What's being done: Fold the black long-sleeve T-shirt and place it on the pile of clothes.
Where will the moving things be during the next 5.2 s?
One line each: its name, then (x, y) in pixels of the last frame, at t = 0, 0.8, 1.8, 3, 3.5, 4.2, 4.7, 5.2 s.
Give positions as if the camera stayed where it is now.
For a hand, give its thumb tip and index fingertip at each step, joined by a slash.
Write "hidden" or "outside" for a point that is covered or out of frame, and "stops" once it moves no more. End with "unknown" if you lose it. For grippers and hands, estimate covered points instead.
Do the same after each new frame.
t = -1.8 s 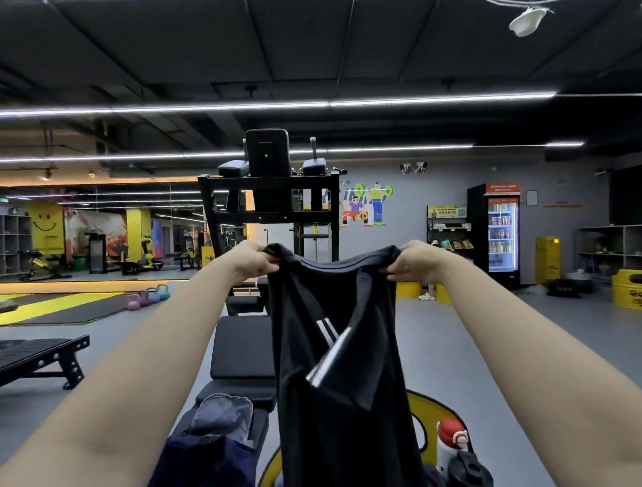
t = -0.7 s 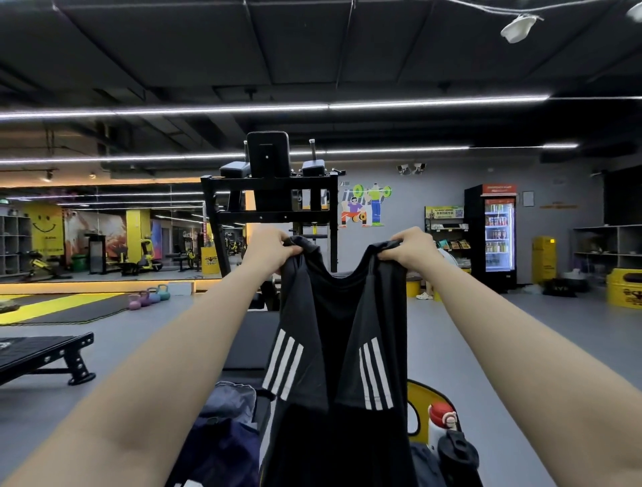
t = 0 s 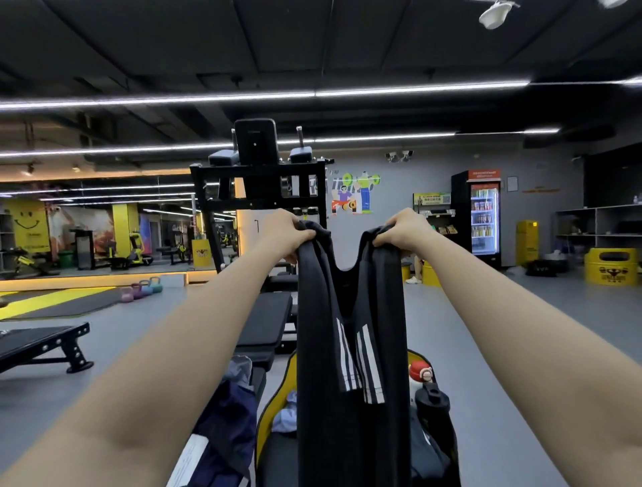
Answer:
black T-shirt with white stripes: (353, 392) (341, 452) (333, 456) (333, 456) (333, 468) stops
left hand: (313, 233)/(307, 238) (307, 338)/(303, 346) (305, 364)/(300, 371) outside outside outside outside outside
right hand: (374, 243)/(377, 242) (354, 341)/(354, 341) (345, 363)/(350, 361) outside/(348, 473) outside outside outside outside

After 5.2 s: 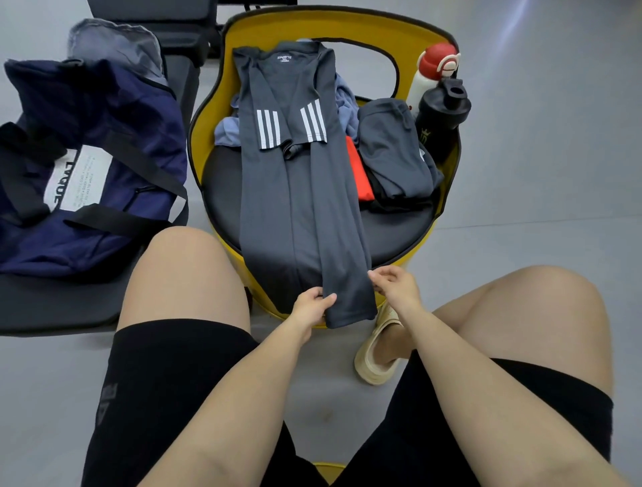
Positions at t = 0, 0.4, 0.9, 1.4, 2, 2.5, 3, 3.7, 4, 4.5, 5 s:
black T-shirt with white stripes: (299, 184) (300, 179) (299, 180) (298, 186) (297, 199) (296, 205) (297, 226) (299, 289) (298, 284) (297, 240) (301, 203)
left hand: (335, 296)/(335, 294) (288, 300)/(272, 305) (281, 297)/(271, 286) (272, 311)/(270, 301) (271, 329)/(271, 321) (247, 321)/(259, 314) (252, 328)/(265, 315) (256, 390)/(261, 378) (242, 344)/(251, 332) (246, 235)/(254, 230) (250, 152)/(256, 148)
right hand: (368, 272)/(372, 277) (358, 284)/(374, 280) (359, 294)/(358, 295) (360, 303)/(360, 296) (362, 305)/(363, 298) (375, 310)/(364, 298) (365, 316)/(353, 305) (372, 367)/(368, 357) (370, 331)/(364, 329) (364, 232)/(357, 229) (340, 151)/(334, 144)

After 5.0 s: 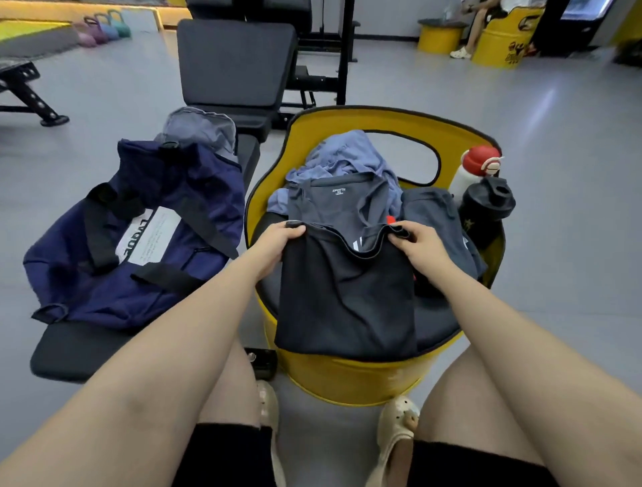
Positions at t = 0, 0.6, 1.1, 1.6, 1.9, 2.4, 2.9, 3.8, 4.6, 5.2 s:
black T-shirt with white stripes: (346, 281) (339, 251) (341, 252) (340, 251) (341, 253) (339, 242) (336, 231) (347, 287) (335, 269) (337, 272)
left hand: (305, 230)/(311, 227) (300, 188)/(305, 184) (295, 182)/(296, 182) (293, 178)/(293, 178) (294, 184)/(288, 196) (292, 178)/(294, 179) (277, 166)/(279, 160) (276, 200)/(277, 200) (280, 202)/(273, 201) (321, 231)/(316, 211)
right hand: (389, 237)/(383, 229) (367, 190)/(359, 182) (372, 183)/(373, 186) (377, 178)/(381, 180) (374, 181)/(387, 185) (379, 170)/(384, 172) (396, 163)/(396, 162) (415, 192)/(417, 198) (373, 189)/(379, 193) (336, 226)/(335, 211)

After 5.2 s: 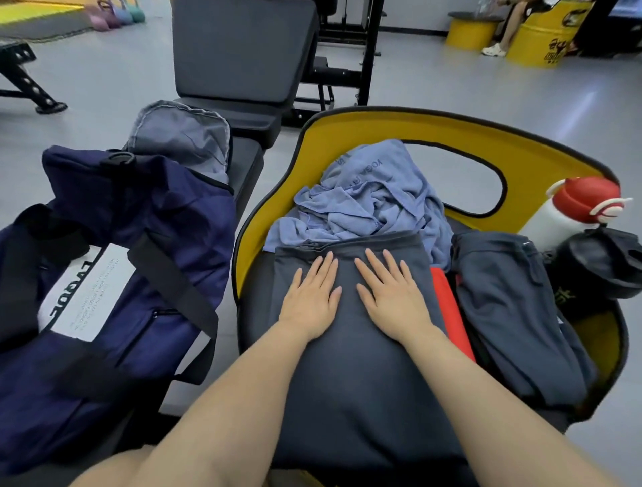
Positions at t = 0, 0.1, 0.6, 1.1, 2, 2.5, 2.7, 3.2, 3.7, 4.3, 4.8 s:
black T-shirt with white stripes: (359, 346) (357, 344) (354, 343) (355, 338) (360, 348) (362, 363) (361, 357) (359, 349) (361, 349) (360, 475) (356, 467)
left hand: (338, 282)/(333, 253) (333, 279)/(328, 249) (297, 276)/(286, 254) (337, 322)/(330, 289) (348, 398)/(345, 354) (327, 479)/(323, 393) (305, 478)/(317, 399) (274, 439)/(295, 398) (268, 410)/(276, 411) (232, 483)/outside (238, 424)/(244, 433)
right hand: (361, 283)/(359, 254) (364, 281)/(360, 250) (385, 274)/(397, 250) (357, 325)/(363, 297) (360, 395)/(365, 363) (420, 469)/(404, 392) outside/(425, 401) (457, 468)/(439, 428) (476, 419)/(461, 413) outside (493, 450)/(476, 474)

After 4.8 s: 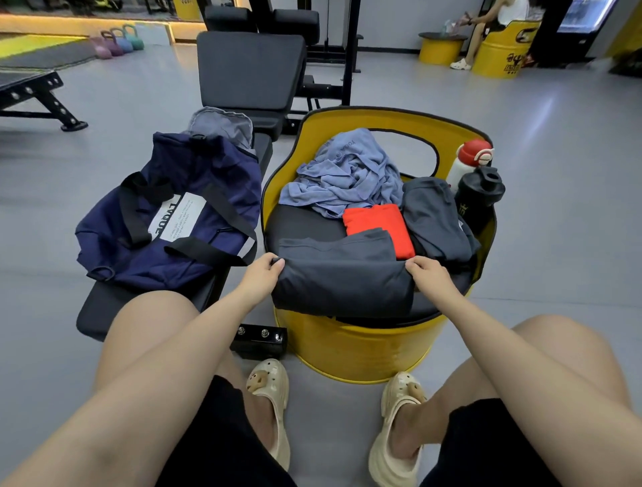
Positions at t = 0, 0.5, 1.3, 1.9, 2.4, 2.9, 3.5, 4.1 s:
black T-shirt with white stripes: (342, 276) (339, 272) (337, 267) stops
left hand: (281, 258)/(284, 267) (279, 243)/(281, 255) (286, 233)/(281, 247) (280, 243)/(278, 256) (330, 248)/(331, 238) (310, 253)/(306, 240) (320, 250)/(316, 234) (293, 256)/(275, 263)
right hand: (409, 262)/(402, 274) (391, 254)/(391, 260) (381, 234)/(391, 239) (389, 237)/(394, 243) (341, 250)/(338, 244) (361, 253)/(372, 239) (345, 257)/(350, 244) (352, 250)/(354, 238)

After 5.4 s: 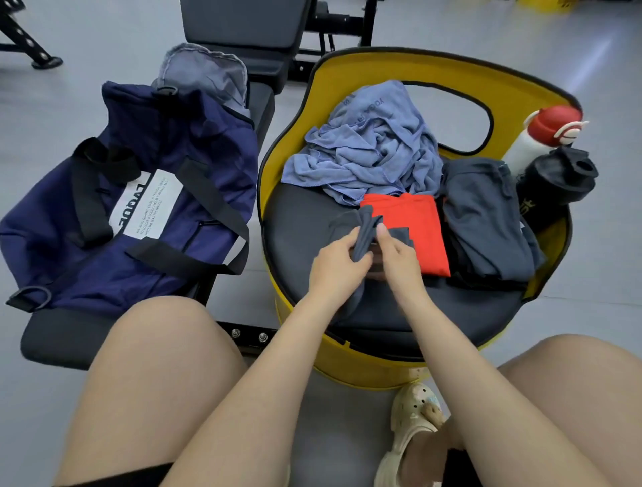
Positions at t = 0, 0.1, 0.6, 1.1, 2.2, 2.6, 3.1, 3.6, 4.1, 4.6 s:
black T-shirt with white stripes: (363, 269) (371, 273) (385, 275) (393, 278) (390, 281) (410, 239) (410, 226) (403, 226) (366, 228) (306, 208)
folded red garment: (411, 227) (411, 227) (411, 227) (411, 227) (411, 227) (411, 227) (411, 227) (389, 188) (340, 193) (299, 233)
left hand: (370, 250)/(365, 222) (386, 263)/(384, 239) (368, 257)/(368, 236) (399, 278)/(389, 247) (376, 276)/(359, 266) (391, 234)/(374, 222) (392, 226)/(386, 216) (384, 224)/(376, 216) (343, 224)/(334, 218) (279, 204)/(272, 199)
right hand: (371, 225)/(354, 240) (372, 230)/(367, 251) (401, 255)/(399, 255) (411, 260)/(418, 242) (413, 276)/(421, 276) (440, 235)/(443, 233) (439, 219)/(445, 216) (431, 224)/(437, 222) (389, 223)/(397, 215) (326, 202)/(335, 196)

